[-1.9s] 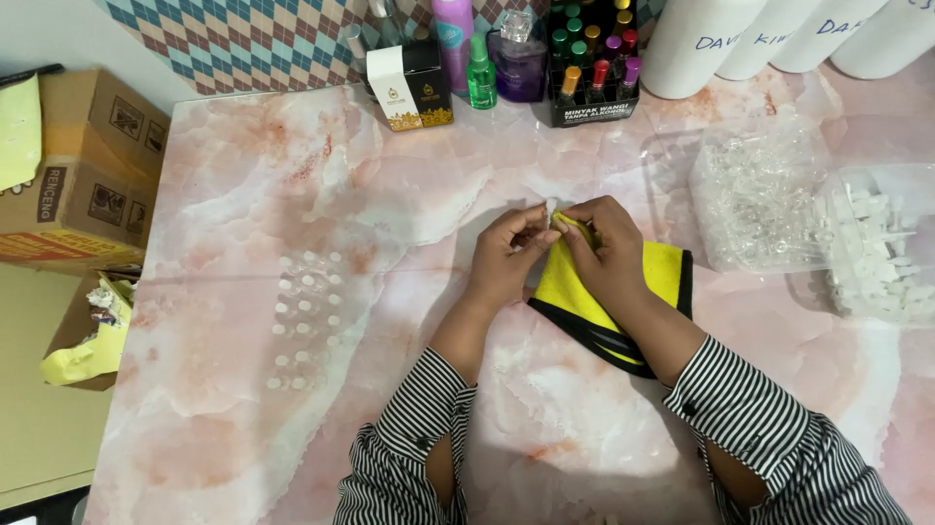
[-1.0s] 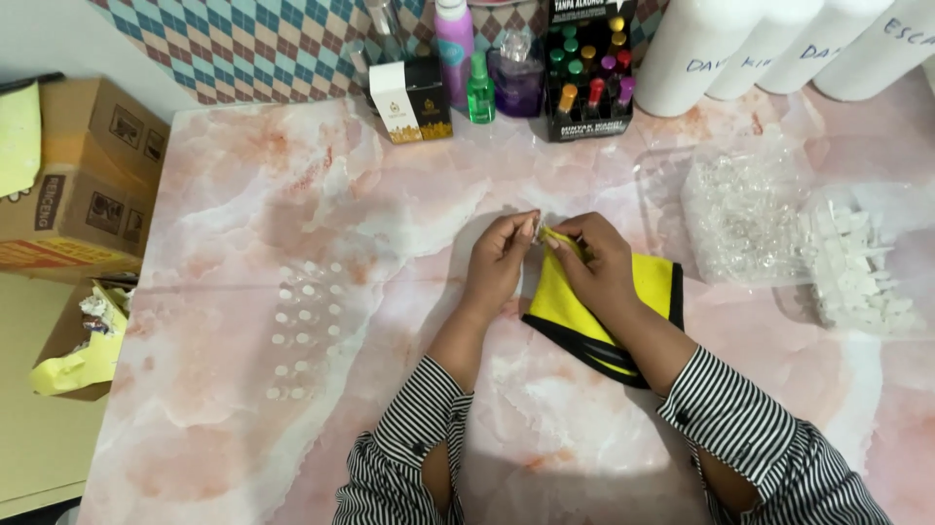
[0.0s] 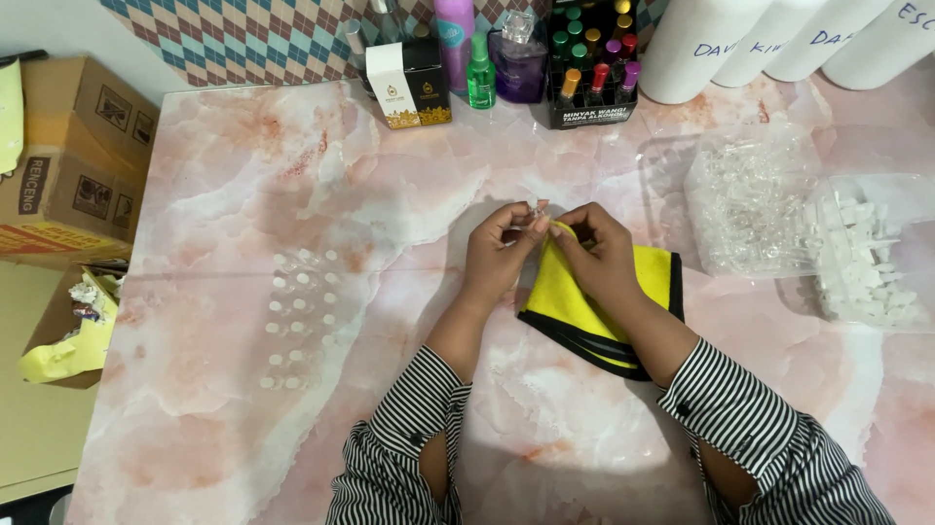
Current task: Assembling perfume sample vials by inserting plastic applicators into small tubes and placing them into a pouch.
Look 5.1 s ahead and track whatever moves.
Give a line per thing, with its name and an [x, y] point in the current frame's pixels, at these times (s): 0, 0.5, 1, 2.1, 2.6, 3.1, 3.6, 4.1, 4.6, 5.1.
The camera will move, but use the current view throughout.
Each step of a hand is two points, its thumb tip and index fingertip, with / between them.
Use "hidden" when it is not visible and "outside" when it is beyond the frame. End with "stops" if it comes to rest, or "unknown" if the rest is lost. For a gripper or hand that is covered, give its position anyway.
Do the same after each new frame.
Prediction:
yellow cloth with black trim: [602, 300] [605, 300] [607, 298] [623, 327] stops
small clear vial: [536, 213] [539, 220] [545, 218] [528, 236] [369, 343] [332, 366] [331, 373] [498, 282] hidden hidden
left hand: [554, 219]/[548, 214] [554, 226]/[550, 223] [557, 226]/[548, 223] [525, 250]/[530, 220] [391, 392]/[355, 353] [358, 416]/[324, 375] [359, 416]/[321, 377] [470, 398]/[450, 349] [602, 343]/[614, 292] [747, 261]/[752, 219]
right hand: [556, 229]/[558, 226] [564, 224]/[568, 220] [576, 215]/[583, 215] [533, 240]/[540, 230] [375, 343]/[375, 332] [337, 374]/[335, 365] [332, 374]/[336, 363] [483, 289]/[481, 271] [593, 310]/[581, 291] [747, 218]/[742, 190]

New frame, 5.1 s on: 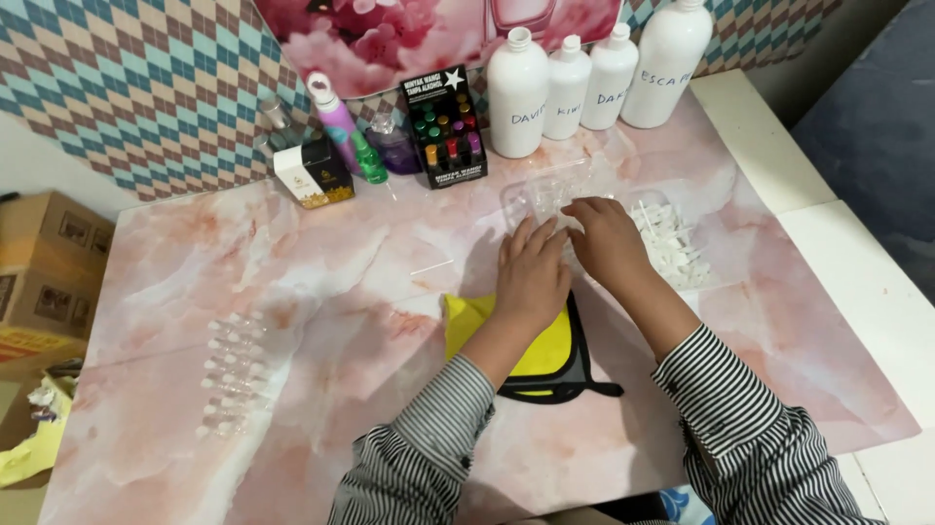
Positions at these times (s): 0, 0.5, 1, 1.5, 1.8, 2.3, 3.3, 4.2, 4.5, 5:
small clear vial: hidden hidden hidden [485, 239] [384, 254] [394, 254] [414, 270] [410, 269] stops
thin white applicator stick: [431, 267] [431, 267] [431, 267] [431, 267] [431, 267] [436, 260] [449, 244] [439, 259] stops
left hand: [565, 263]/[565, 233] [569, 247]/[576, 224] [569, 250]/[576, 223] [489, 237]/[493, 231] [387, 258]/[382, 249] [399, 259]/[393, 250] [426, 274]/[414, 261] [421, 271]/[408, 259] stops
right hand: [576, 233]/[567, 213] [584, 232]/[577, 220] [582, 229]/[576, 214] [496, 253]/[493, 247] [466, 267]/[453, 257] [449, 262]/[441, 244] [454, 242]/[467, 223] [447, 255]/[455, 249] stops

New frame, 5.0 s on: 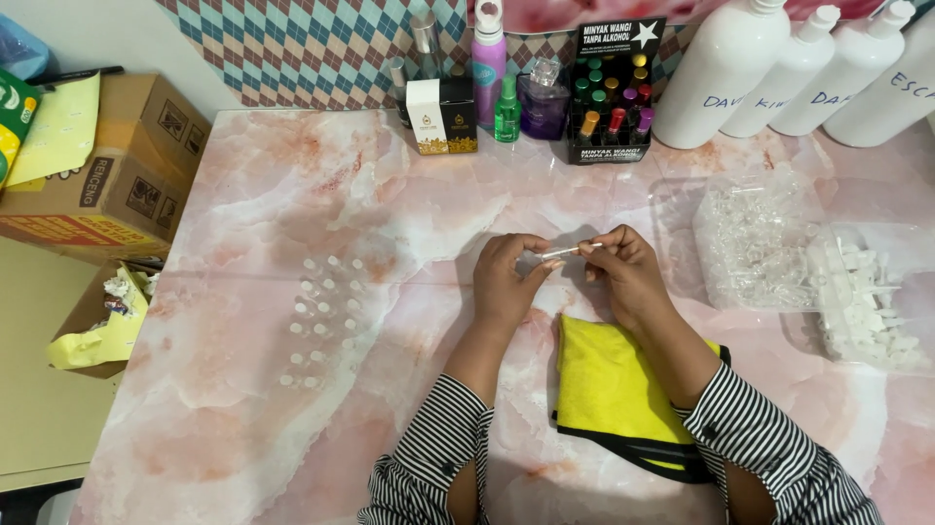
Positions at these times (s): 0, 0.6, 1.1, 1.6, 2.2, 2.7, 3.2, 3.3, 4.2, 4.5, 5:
thin white applicator stick: [571, 251] [578, 243] [580, 246] [576, 247] [588, 244] [578, 248] [576, 249] [575, 253] [591, 243] [587, 240] [582, 248]
left hand: [556, 263]/[547, 246] [560, 262]/[548, 244] [555, 248]/[557, 256] [560, 260]/[552, 248] [553, 247]/[551, 242] [550, 243]/[554, 264] [550, 241]/[552, 268] [550, 243]/[554, 258] [559, 260]/[551, 243] [558, 262]/[549, 245] [562, 254]/[561, 244]
right hand: [584, 248]/[599, 245] [592, 242]/[606, 237] [589, 246]/[605, 241] [587, 247]/[603, 244] [602, 243]/[616, 237] [585, 245]/[601, 241] [582, 248]/[598, 245] [582, 251]/[595, 247] [605, 239]/[620, 237] [597, 238]/[613, 238] [590, 247]/[605, 246]

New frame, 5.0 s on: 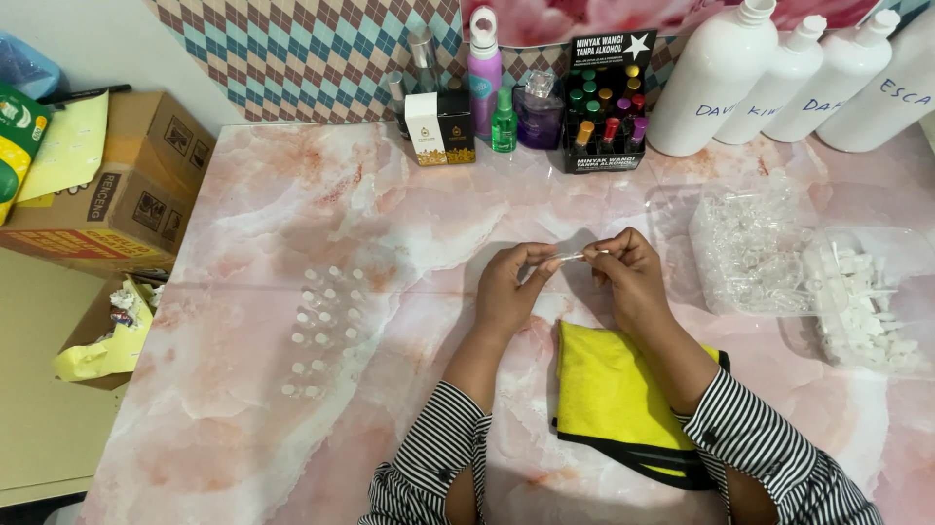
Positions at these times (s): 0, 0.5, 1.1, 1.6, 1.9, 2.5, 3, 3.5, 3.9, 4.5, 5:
left hand: [559, 261]/[557, 251] [546, 253]/[551, 245] [548, 252]/[550, 245] [561, 270]/[548, 245] [560, 270]/[547, 244] [561, 273]/[552, 247] [557, 263]/[549, 245] [540, 244]/[548, 248] [568, 274]/[555, 255] [553, 251]/[555, 255] [564, 261]/[557, 251]
right hand: [587, 254]/[601, 252] [582, 258]/[596, 254] [607, 248]/[623, 245] [598, 243]/[616, 242] [596, 245]/[612, 243] [585, 253]/[600, 251] [585, 256]/[598, 253] [592, 250]/[606, 246] [589, 244]/[606, 248] [602, 233]/[618, 239] [590, 242]/[607, 247]

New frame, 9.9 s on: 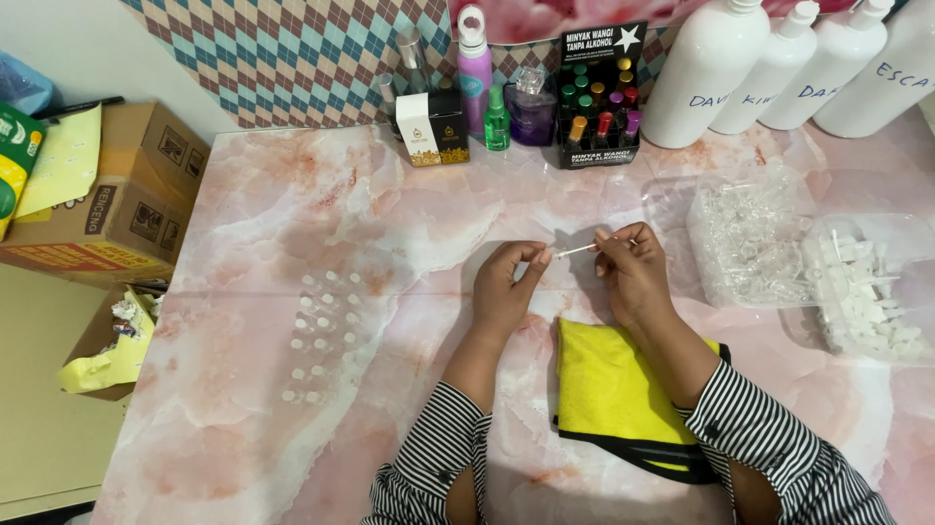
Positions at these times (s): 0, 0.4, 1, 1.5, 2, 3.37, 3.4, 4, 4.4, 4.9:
left hand: [547, 248]/[546, 257] [558, 265]/[550, 254] [560, 262]/[551, 251] [550, 250]/[550, 261] [537, 242]/[546, 273] [551, 252]/[548, 246] [550, 250]/[549, 248] [536, 244]/[542, 258] [560, 265]/[551, 252] [564, 268]/[553, 257]
right hand: [599, 234]/[616, 238] [585, 242]/[604, 247] [595, 235]/[611, 240] [608, 227]/[624, 234] [596, 232]/[615, 239] [578, 242]/[595, 247] [579, 241]/[596, 247] [598, 230]/[614, 238] [586, 239]/[604, 245] [584, 240]/[602, 246]

